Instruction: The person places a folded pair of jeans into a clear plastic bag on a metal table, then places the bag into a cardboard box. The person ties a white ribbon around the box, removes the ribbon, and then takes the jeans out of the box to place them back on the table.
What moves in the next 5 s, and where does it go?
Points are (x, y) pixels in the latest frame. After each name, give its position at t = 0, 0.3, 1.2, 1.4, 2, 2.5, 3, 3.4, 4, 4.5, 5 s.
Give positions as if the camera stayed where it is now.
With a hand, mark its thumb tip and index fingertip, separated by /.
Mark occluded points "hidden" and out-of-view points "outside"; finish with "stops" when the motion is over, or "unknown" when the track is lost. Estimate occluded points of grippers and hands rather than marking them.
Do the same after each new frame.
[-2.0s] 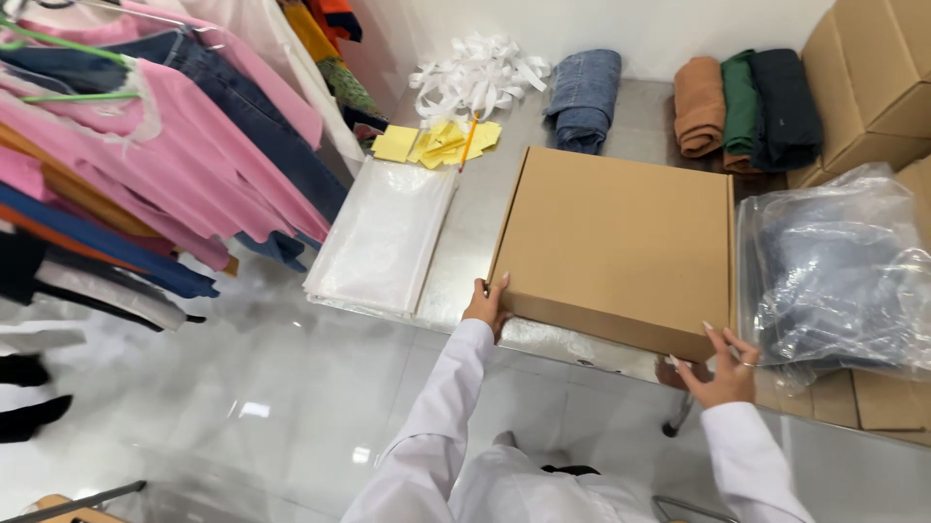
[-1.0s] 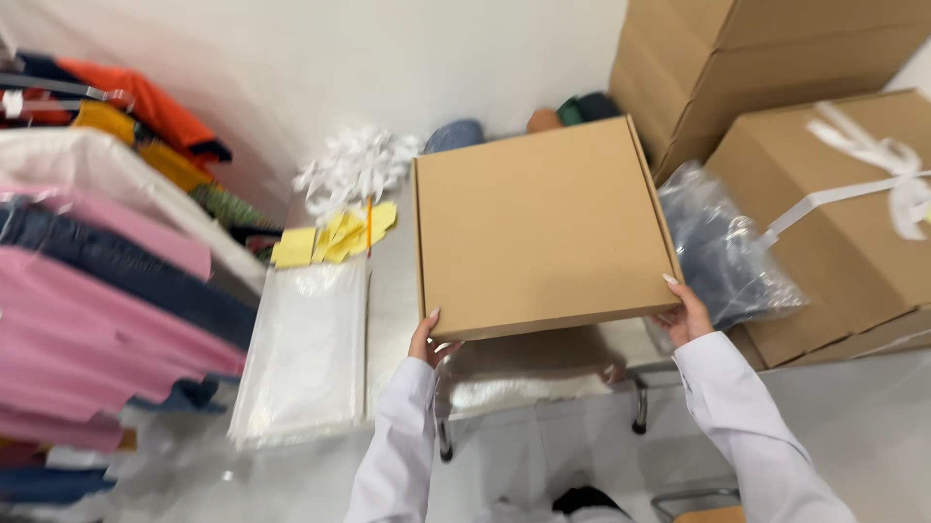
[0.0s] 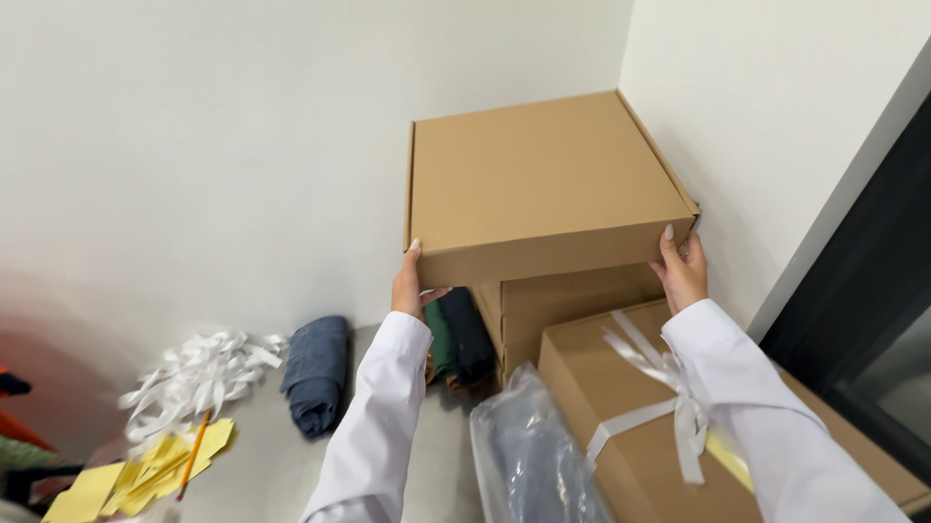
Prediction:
flat brown cardboard box: (544, 183) (570, 174) (561, 167) (561, 167) hidden hidden hidden hidden hidden hidden hidden
clear plastic zip bag: (535, 458) (535, 458) (535, 458) (535, 458) (535, 458) (535, 458) (518, 454) (530, 444) (528, 424) (501, 463) outside
folded dark blue jeans: (534, 468) (534, 468) (534, 468) (534, 468) (534, 468) (534, 468) (534, 468) (534, 468) (505, 462) outside outside
left hand: (419, 239)/(419, 251) (490, 223)/(459, 213) (488, 261)/(466, 246) (452, 333)/(457, 323) outside outside outside outside (519, 470)/(509, 485) (489, 502)/(466, 502) outside
right hand: (659, 215)/(688, 213) (639, 230)/(686, 205) (619, 286)/(620, 258) (592, 366)/(581, 335) outside outside/(516, 510) outside/(501, 461) (527, 498)/(519, 443) (544, 446)/(550, 432) (495, 473)/(497, 455) (414, 515)/(420, 494)

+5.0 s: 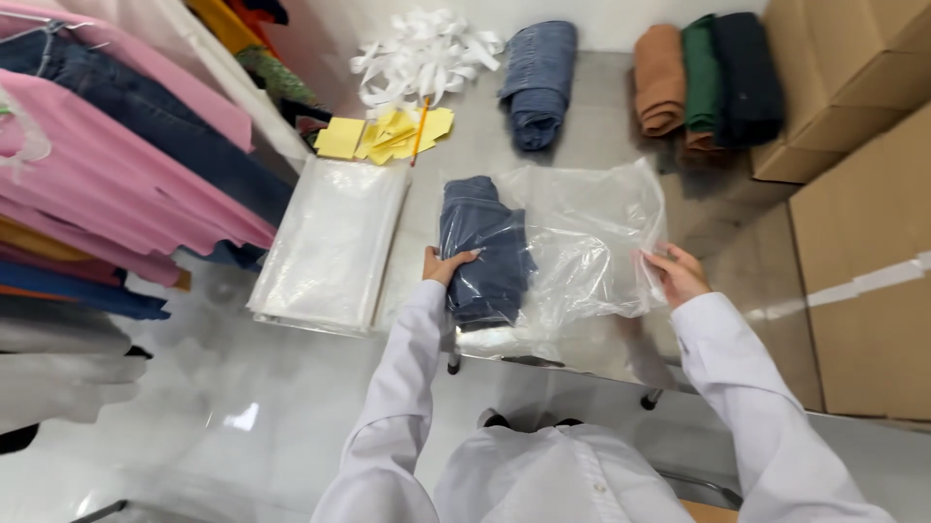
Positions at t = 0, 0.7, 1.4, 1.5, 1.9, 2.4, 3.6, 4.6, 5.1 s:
clear plastic zip bag: (553, 247) (528, 256) (526, 253) (526, 252) (516, 248) (537, 245) (512, 252) (525, 256) (519, 254)
folded dark blue jeans: (483, 254) (448, 247) stops
left hand: (487, 253)/(448, 250) (552, 251)/(538, 231) (624, 266)/(616, 273) (617, 265)/(610, 272) (606, 266)/(602, 270) (640, 306)/(634, 284) (610, 295)/(618, 295) (596, 271)/(593, 281) (637, 278)/(612, 284)
right hand: (643, 254)/(647, 240) (632, 268)/(640, 258) (642, 283)/(645, 267) (640, 283)/(645, 263) (625, 310)/(629, 311) (631, 268)/(634, 285) (613, 257)/(619, 267) (620, 254)/(612, 253) (618, 271)/(621, 275)

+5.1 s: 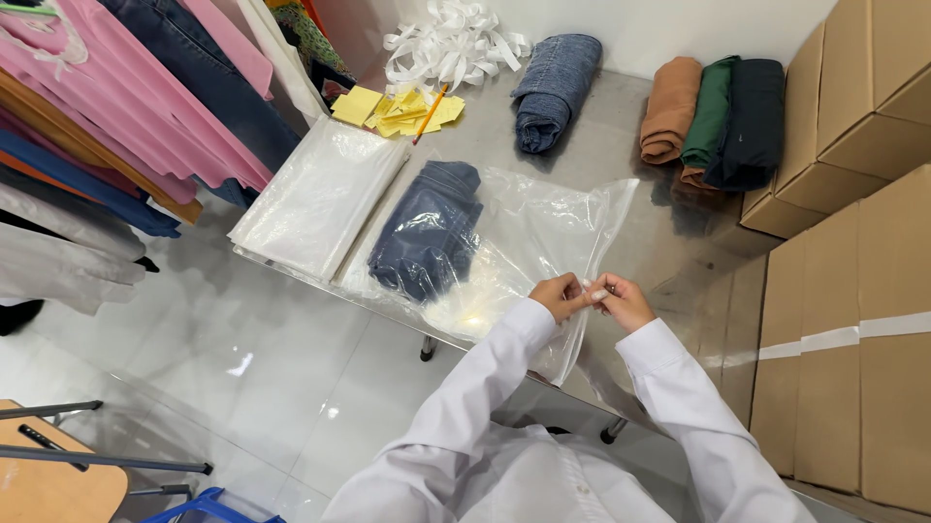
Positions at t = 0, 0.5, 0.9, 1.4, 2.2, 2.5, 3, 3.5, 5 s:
clear plastic zip bag: (492, 250) (489, 259) (485, 258) (494, 256) (507, 263) (511, 258) (503, 262) (522, 274) (510, 272)
folded dark blue jeans: (426, 232) (426, 232) (426, 232) (426, 232) (426, 232) (433, 225) (396, 218) (431, 233) (618, 303)
left hand: (599, 298)/(576, 300) (559, 270)/(552, 282) (550, 268)/(544, 282) (567, 277)/(562, 285) (411, 233)/(412, 234) (402, 226)/(393, 219) (403, 237)/(407, 242) (403, 220)/(407, 232) (380, 264)/(382, 267)
right hand: (587, 289)/(590, 293) (595, 285)/(602, 297) (603, 283)/(612, 291) (549, 291)/(544, 276) (482, 230)/(485, 236) (454, 221)/(477, 225) (374, 210)/(423, 225) (426, 224)/(460, 231) (610, 307)/(643, 286)

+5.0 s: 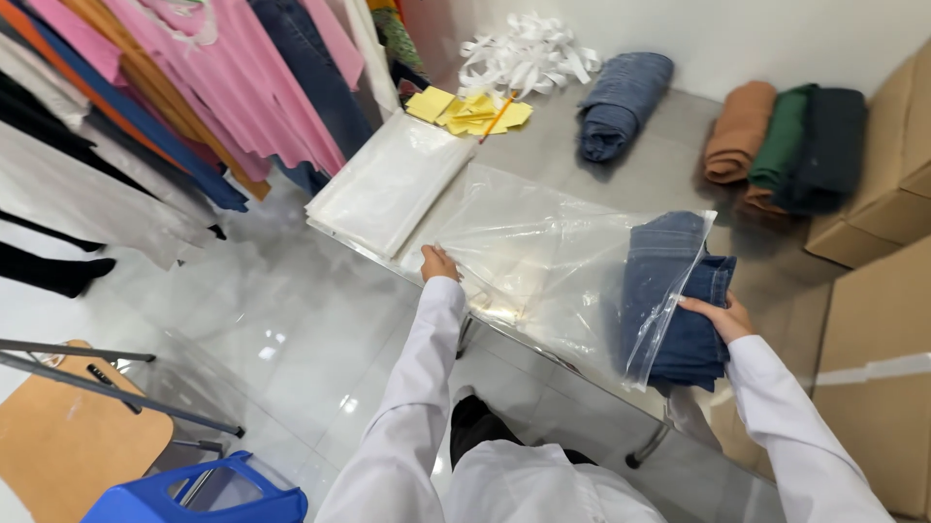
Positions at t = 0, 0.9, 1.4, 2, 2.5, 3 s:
clear plastic zip bag: (560, 269) (564, 236) (551, 230) (563, 231) (587, 238) (587, 238)
folded dark blue jeans: (673, 301) (733, 287) (749, 259) (674, 134) (677, 102) (667, 86)
left hand: (438, 247)/(439, 250) (448, 194)/(447, 199) (445, 186)/(441, 194) (516, 163)/(510, 153) (540, 160)/(537, 157) (549, 155)/(548, 158)
right hand: (664, 304)/(697, 291) (711, 295)/(761, 267) (743, 275)/(790, 263) (679, 141)/(720, 137) (681, 107)/(725, 90) (648, 117)/(685, 89)

